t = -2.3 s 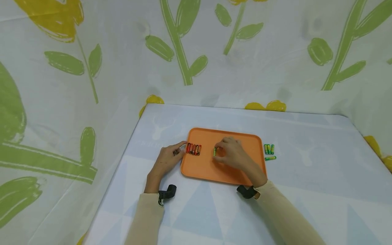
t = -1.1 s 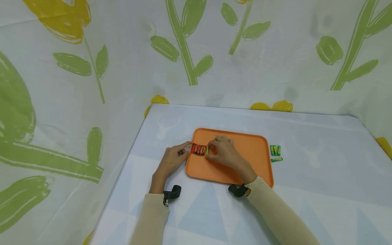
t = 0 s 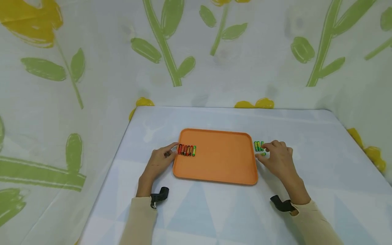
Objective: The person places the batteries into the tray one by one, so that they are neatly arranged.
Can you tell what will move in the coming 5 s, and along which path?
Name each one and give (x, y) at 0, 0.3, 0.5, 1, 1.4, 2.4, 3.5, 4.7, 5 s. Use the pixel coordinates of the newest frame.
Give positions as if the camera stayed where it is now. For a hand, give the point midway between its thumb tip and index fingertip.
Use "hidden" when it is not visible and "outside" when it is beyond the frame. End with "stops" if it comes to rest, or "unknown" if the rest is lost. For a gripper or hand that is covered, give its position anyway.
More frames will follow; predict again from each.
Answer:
green battery: (262, 154) (262, 155) (262, 154) (261, 152) (251, 153) (218, 152) (201, 150) stops
right hand: (259, 152) (262, 157) (262, 157) (260, 155) (250, 156) (216, 155) (199, 153) (219, 145) (231, 141)

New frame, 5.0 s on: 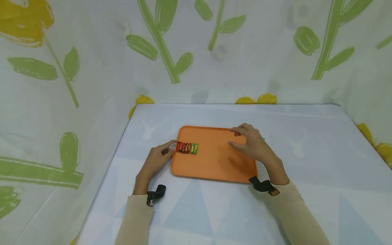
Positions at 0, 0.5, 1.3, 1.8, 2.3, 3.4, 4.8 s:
green battery: (262, 142) (262, 142) (262, 142) (263, 146) (266, 147) (229, 143) (205, 149)
right hand: (228, 139) (253, 134) (263, 144) (265, 143) (266, 149) (230, 146) (204, 152)

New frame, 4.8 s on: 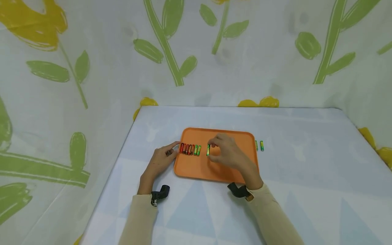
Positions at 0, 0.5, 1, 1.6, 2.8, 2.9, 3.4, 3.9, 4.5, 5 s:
right hand: (207, 153) (205, 153) (202, 153) (201, 153) (217, 144) (220, 143) (233, 141) (250, 137) (261, 143) (261, 147)

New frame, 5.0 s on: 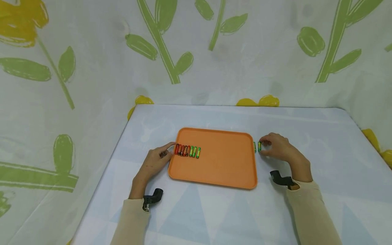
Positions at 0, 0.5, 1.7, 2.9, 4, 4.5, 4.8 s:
green battery: (259, 146) (256, 142) (246, 144) (240, 146) (236, 147) stops
right hand: (259, 149) (256, 145) (246, 147) (240, 149) (237, 150) (235, 151) (234, 152)

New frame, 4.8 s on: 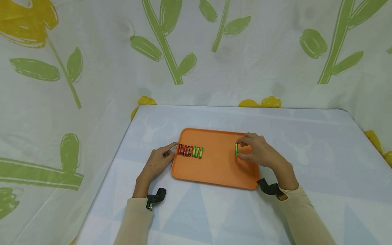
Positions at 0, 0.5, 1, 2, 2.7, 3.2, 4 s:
green battery: (236, 148) (234, 150) (232, 152) (225, 152) (220, 152) (217, 153) (209, 152)
right hand: (236, 153) (234, 154) (231, 155) (225, 155) (220, 155) (215, 156) (208, 155)

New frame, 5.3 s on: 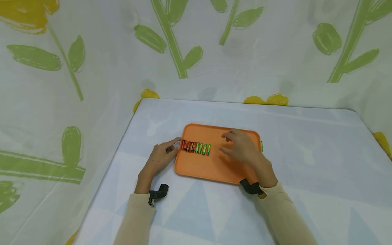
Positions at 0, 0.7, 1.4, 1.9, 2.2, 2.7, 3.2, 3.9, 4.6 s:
green battery: (262, 146) (262, 146) (262, 146) (264, 145) (264, 143) (252, 142) (240, 143) (225, 147) (216, 150)
right hand: (220, 145) (255, 141) (263, 147) (263, 147) (263, 144) (251, 143) (239, 145) (223, 150) (215, 152)

